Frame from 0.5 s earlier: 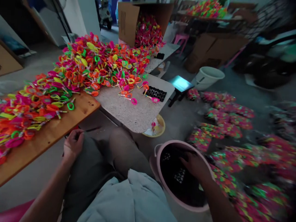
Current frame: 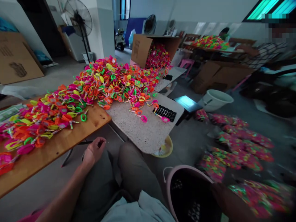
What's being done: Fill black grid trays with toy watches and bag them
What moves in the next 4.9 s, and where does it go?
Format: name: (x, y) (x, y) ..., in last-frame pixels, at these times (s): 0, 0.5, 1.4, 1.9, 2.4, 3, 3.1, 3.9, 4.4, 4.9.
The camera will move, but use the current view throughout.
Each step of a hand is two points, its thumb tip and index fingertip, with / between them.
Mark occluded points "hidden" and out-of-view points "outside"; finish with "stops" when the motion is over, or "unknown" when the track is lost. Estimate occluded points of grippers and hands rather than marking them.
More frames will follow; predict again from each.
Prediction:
black grid tray: hidden (178, 148) (134, 134) (134, 134) (136, 134) (135, 132) (135, 132) (135, 133) (135, 133) (131, 130)
pink toy watch: (144, 118) (144, 118) (148, 118) (150, 118) (140, 116) (127, 118) (127, 118) (130, 116) (126, 118) (122, 116)
left hand: (105, 142)/(105, 142) (126, 145)/(127, 143) (131, 143)/(130, 134) (129, 143)/(128, 136) (128, 143)/(129, 133) (127, 143)/(129, 133) (127, 142)/(129, 132) (126, 141)/(129, 133) (125, 141)/(128, 133) (121, 139)/(124, 131)

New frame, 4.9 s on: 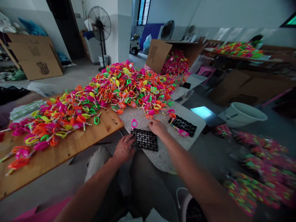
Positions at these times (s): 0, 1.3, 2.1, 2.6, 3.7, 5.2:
orange toy watch: (149, 117) (142, 121) (136, 120) stops
orange toy watch: (152, 112) (152, 112) (152, 112) (149, 115) (147, 125) (139, 125)
left hand: (132, 149)/(136, 140) (132, 148)/(136, 140) (132, 148)/(136, 140) (133, 145)/(135, 138) (136, 130)/(133, 129) (132, 130)/(132, 130)
right hand: (149, 123)/(150, 123) (135, 128)/(136, 127) (144, 121)/(142, 122) (155, 120)/(154, 119) (140, 131)/(140, 133) (152, 124)/(152, 122)

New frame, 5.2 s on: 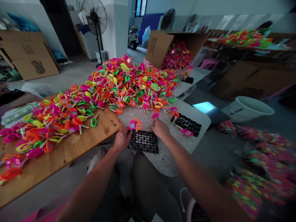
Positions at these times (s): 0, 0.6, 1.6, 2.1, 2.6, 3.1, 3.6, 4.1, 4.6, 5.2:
pink toy watch: (155, 116) (155, 121) (142, 122) stops
pink toy watch: hidden (140, 111) (140, 111) (139, 114) (144, 118) (149, 124) (149, 127) (145, 128) stops
pink toy watch: hidden hidden hidden hidden hidden hidden hidden hidden (149, 107) (151, 113)
right hand: (153, 124)/(153, 121) (151, 131)/(151, 130) (140, 131)/(138, 132) (143, 115)/(139, 111) unknown

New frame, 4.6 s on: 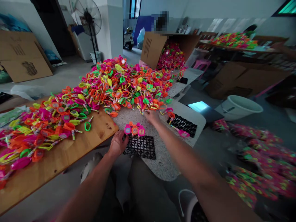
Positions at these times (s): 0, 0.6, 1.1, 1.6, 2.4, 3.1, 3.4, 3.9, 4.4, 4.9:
pink toy watch: (145, 108) (147, 115) (152, 153) (152, 153) (152, 153) (152, 153) (152, 153) (152, 153) (153, 152) (155, 129)
orange toy watch: hidden hidden (157, 118) (154, 128) (148, 127) (148, 128) (148, 127) (145, 128) stops
right hand: (145, 112)/(145, 115) (149, 124)/(153, 126) (157, 126)/(158, 128) (143, 134)/(144, 133) (140, 135)/(140, 137) (141, 135)/(141, 138) (141, 135)/(140, 138) (141, 136)/(139, 135) (160, 153)/(160, 155) (147, 134)/(148, 135)

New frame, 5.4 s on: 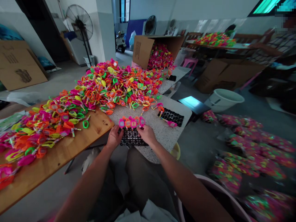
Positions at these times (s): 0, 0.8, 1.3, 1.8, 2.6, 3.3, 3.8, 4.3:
orange toy watch: (161, 109) (161, 109) (161, 109) (158, 110) (145, 120) (142, 120) stops
right hand: (137, 128)/(138, 130) (137, 128)/(138, 130) (150, 120)/(149, 120) (159, 113)/(162, 116) (140, 127)/(140, 131) (139, 127)/(139, 128) (158, 119)/(156, 119) (158, 129)/(161, 128)

